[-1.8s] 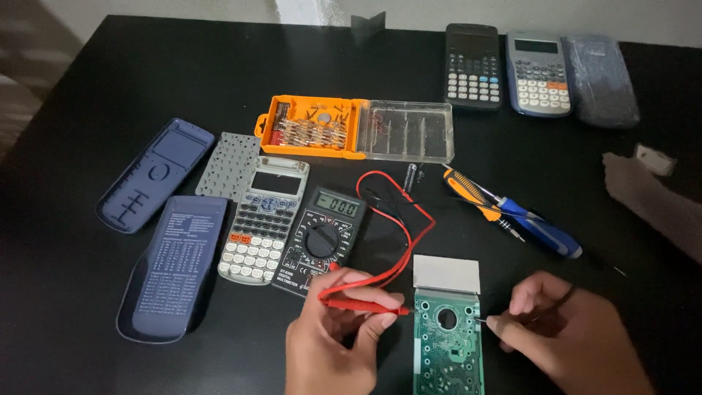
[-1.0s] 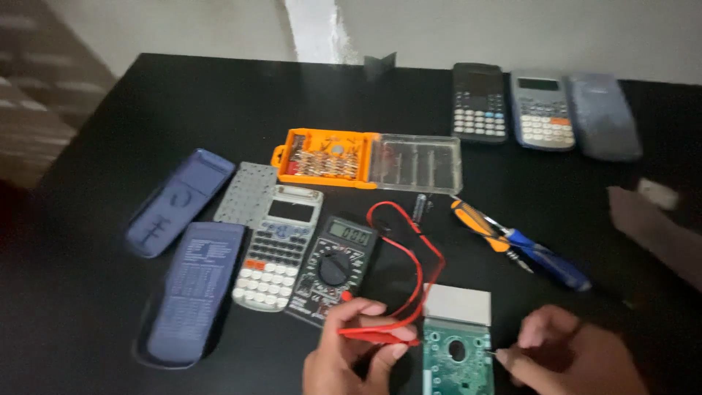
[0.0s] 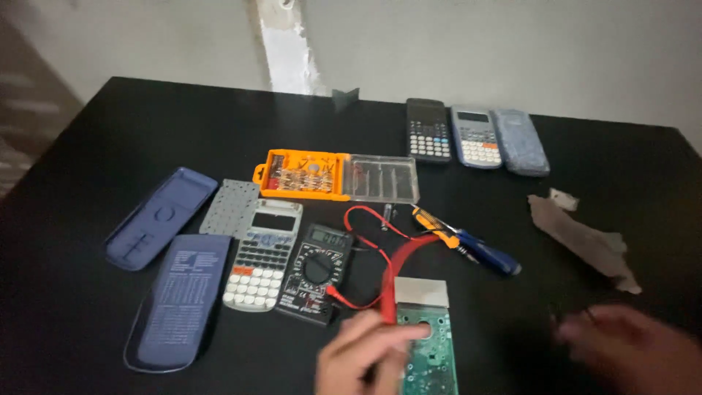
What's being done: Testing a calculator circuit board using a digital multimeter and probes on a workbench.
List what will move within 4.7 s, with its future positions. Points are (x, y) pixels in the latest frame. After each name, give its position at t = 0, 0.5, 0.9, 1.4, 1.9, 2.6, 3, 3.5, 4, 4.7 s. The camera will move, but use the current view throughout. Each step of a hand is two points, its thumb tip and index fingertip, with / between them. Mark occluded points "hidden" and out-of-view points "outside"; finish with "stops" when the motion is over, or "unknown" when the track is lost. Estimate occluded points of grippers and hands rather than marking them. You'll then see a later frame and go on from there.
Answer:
red multimeter probe: (388, 313) (406, 357) (377, 356) (372, 354) (378, 357) (382, 349) (388, 349) (391, 357) (378, 333) (320, 245)
black multimeter probe: (450, 335) (427, 336) (400, 365) (396, 363) (403, 366) (408, 358) (414, 357) (416, 362) (448, 373) hidden
left hand: (394, 350)/(428, 332) (444, 354)/(411, 380) (398, 380)/(372, 387) (391, 382)/(366, 389) (398, 387)/(373, 384) (397, 378)/(373, 385) (404, 375)/(377, 386) (405, 381)/(380, 386) (410, 380)/(382, 363) (300, 263)/(307, 271)
right hand: (551, 319)/(557, 309) (434, 385)/(442, 370) (497, 318)/(472, 309) (454, 310)/(433, 325) (423, 339)/(398, 337) (433, 322)/(422, 323) (471, 297)/(446, 302) (456, 298)/(432, 326) (469, 314)/(462, 336) (360, 265)/(379, 259)

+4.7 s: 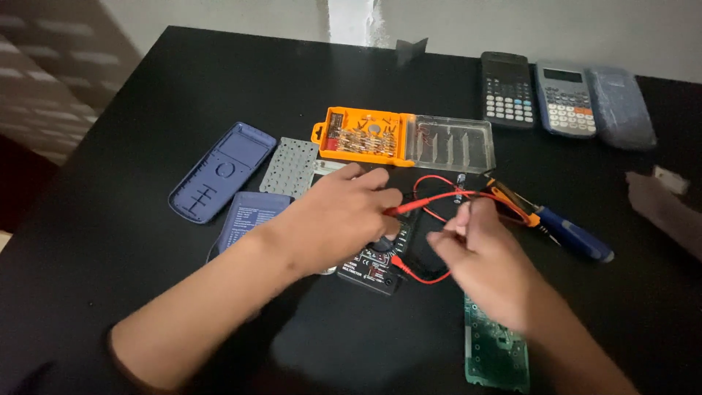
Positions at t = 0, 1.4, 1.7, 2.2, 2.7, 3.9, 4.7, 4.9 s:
red multimeter probe: (395, 212) (400, 215) (398, 213) (360, 189) (357, 208) (437, 292) (438, 292) (441, 288)
black multimeter probe: hidden hidden hidden hidden hidden (574, 297) (590, 304) (585, 304)
left hand: (372, 229)/(379, 238) (379, 219)/(378, 239) (378, 229)/(387, 242) (370, 229)/(370, 211) (348, 240)/(385, 220) (458, 307)/(442, 288) (459, 305)/(445, 287) (459, 300)/(445, 283)
right hand: (437, 237)/(459, 232) (412, 240)/(426, 231) (411, 241)/(428, 228) (406, 243)/(432, 233) (510, 225)/(508, 221) (591, 285)/(574, 244) (605, 288)/outside (607, 289)/(664, 228)

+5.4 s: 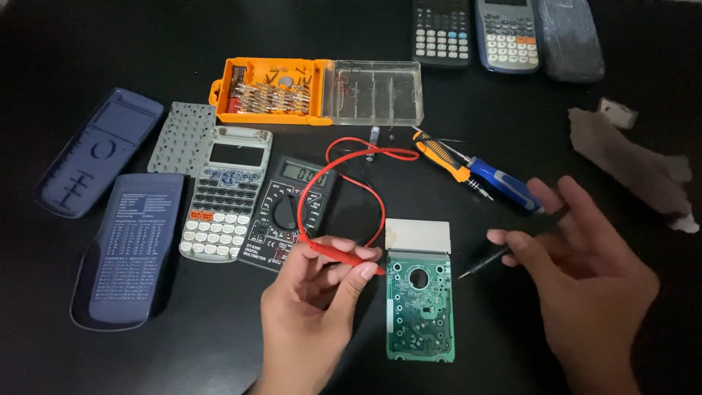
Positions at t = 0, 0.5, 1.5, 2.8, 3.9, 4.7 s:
red multimeter probe: (347, 258) (347, 258) (347, 258) (351, 261) (361, 269) (364, 272)
black multimeter probe: (505, 249) (496, 250) (497, 250) (491, 255) (493, 252) (487, 260)
left hand: (369, 270)/(353, 254) (369, 271)/(353, 251) (370, 270)/(354, 253) (373, 269)/(362, 259) (387, 282)/(371, 264) (392, 281)/(382, 272)
right hand: (509, 241)/(564, 177) (493, 245)/(547, 178) (491, 248)/(547, 185) (489, 249)/(545, 181) (485, 253)/(535, 183) (485, 253)/(537, 190)

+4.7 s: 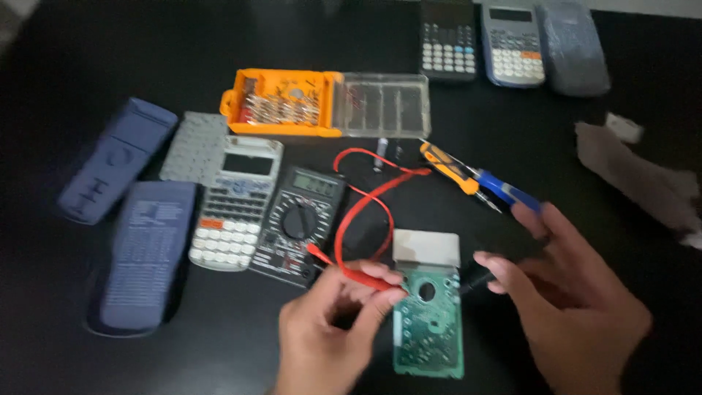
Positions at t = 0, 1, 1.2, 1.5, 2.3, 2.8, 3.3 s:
red multimeter probe: (373, 282) (377, 281) (376, 281) (375, 279) (372, 279) (361, 273) (361, 274)
black multimeter probe: (495, 272) (495, 265) (495, 265) (494, 266) (506, 264) stops
left hand: (400, 291)/(390, 282) (399, 287)/(390, 279) (398, 288)/(391, 280) (398, 288)/(391, 279) (397, 284)/(389, 273) (383, 281)/(374, 265) (382, 280)/(375, 266)
right hand: (492, 265)/(544, 203) (486, 252)/(537, 198) (491, 257)/(536, 199) (485, 255)/(536, 197) (500, 250)/(564, 198) stops

